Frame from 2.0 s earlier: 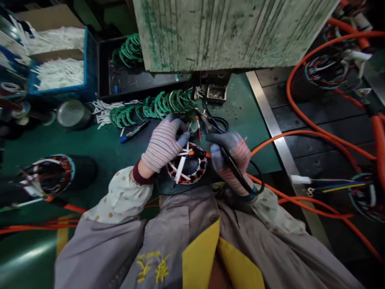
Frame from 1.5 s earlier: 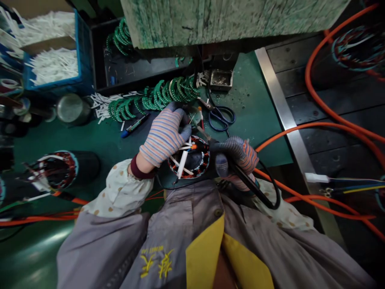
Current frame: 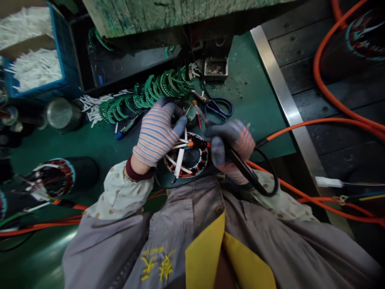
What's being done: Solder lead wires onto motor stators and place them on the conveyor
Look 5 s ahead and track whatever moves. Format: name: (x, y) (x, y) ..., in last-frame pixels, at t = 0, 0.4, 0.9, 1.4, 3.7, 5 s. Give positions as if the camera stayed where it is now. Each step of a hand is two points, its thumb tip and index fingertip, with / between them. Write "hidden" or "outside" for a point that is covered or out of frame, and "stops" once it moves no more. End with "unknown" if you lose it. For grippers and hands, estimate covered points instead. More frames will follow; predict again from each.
black soldering iron: (218, 138) (218, 147) (219, 133) (210, 124) (205, 115) (216, 143)
left hand: (182, 118)/(179, 119) (180, 119)/(178, 120) (183, 119)/(178, 118) (182, 116)/(178, 115) (192, 116)/(185, 113) (175, 118)/(175, 118)
right hand: (206, 136)/(199, 132) (207, 147)/(199, 145) (210, 131)/(199, 127) (200, 125)/(196, 123) (201, 123)/(206, 131) (209, 146)/(201, 142)

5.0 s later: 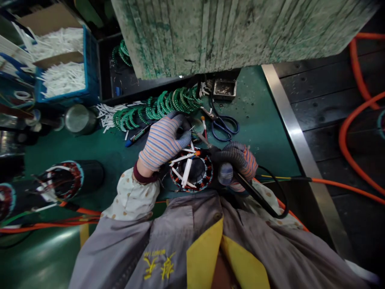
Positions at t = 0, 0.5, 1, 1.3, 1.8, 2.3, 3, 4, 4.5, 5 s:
black soldering iron: (223, 161) (226, 159) (218, 143) (214, 136) (225, 155) (222, 156) (224, 156) (231, 155) (230, 118) (228, 83)

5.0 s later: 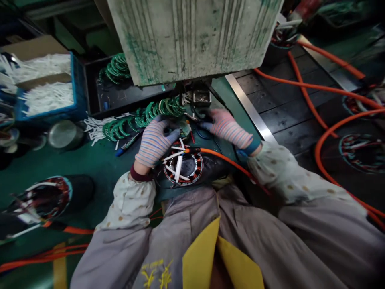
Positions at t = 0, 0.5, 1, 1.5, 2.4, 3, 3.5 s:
black soldering iron: (215, 95) (215, 95) (215, 95) (215, 95) (215, 95) (221, 92) (225, 168)
blue-handled scissors: (203, 125) (202, 139) (205, 140) (203, 141) (203, 141) (208, 134) (208, 134)
left hand: (178, 130)/(175, 131) (181, 130)/(176, 130) (180, 130)/(175, 131) (181, 128)/(174, 131) (183, 130)/(177, 134) (192, 141)/(180, 128) (192, 142)/(182, 135)
right hand: (200, 117)/(200, 113) (199, 144)/(194, 130) (205, 143)/(199, 133) (207, 146)/(200, 138) (203, 148)/(199, 141) (199, 99)/(197, 104) (220, 181)/(210, 173)

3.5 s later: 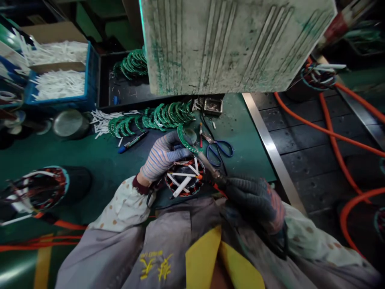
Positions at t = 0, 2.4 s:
curved green circuit board: (185, 141) (193, 139)

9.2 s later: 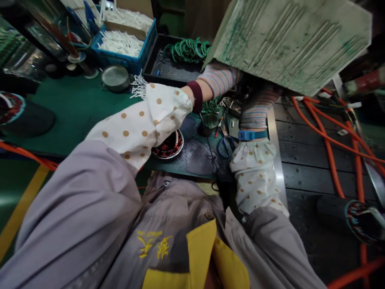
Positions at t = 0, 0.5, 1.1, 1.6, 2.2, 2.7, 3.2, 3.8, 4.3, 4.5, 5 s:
motor stator with orange cable: (167, 143) (167, 143) (167, 143) (175, 142) stops

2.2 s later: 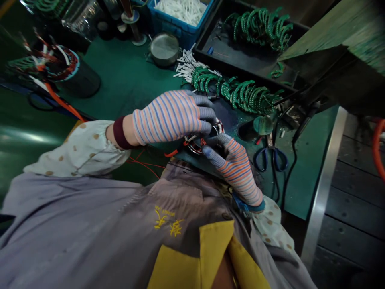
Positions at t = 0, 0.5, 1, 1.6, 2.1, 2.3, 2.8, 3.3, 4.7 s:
left hand: (207, 134)/(204, 137) (201, 113)/(199, 115) (205, 134)/(202, 134) (209, 136)/(202, 136) (205, 138)/(202, 137) (206, 136)/(202, 135) (213, 135)/(200, 135) (211, 132)/(204, 133) (206, 129)/(198, 125)
right hand: (199, 147)/(202, 148) (207, 141)/(208, 146) (199, 137)/(204, 138) (205, 135)/(207, 136) (204, 141)/(206, 140) (208, 140)/(205, 138) (207, 133)/(207, 132) (206, 134)/(206, 133) (203, 149)/(207, 142)

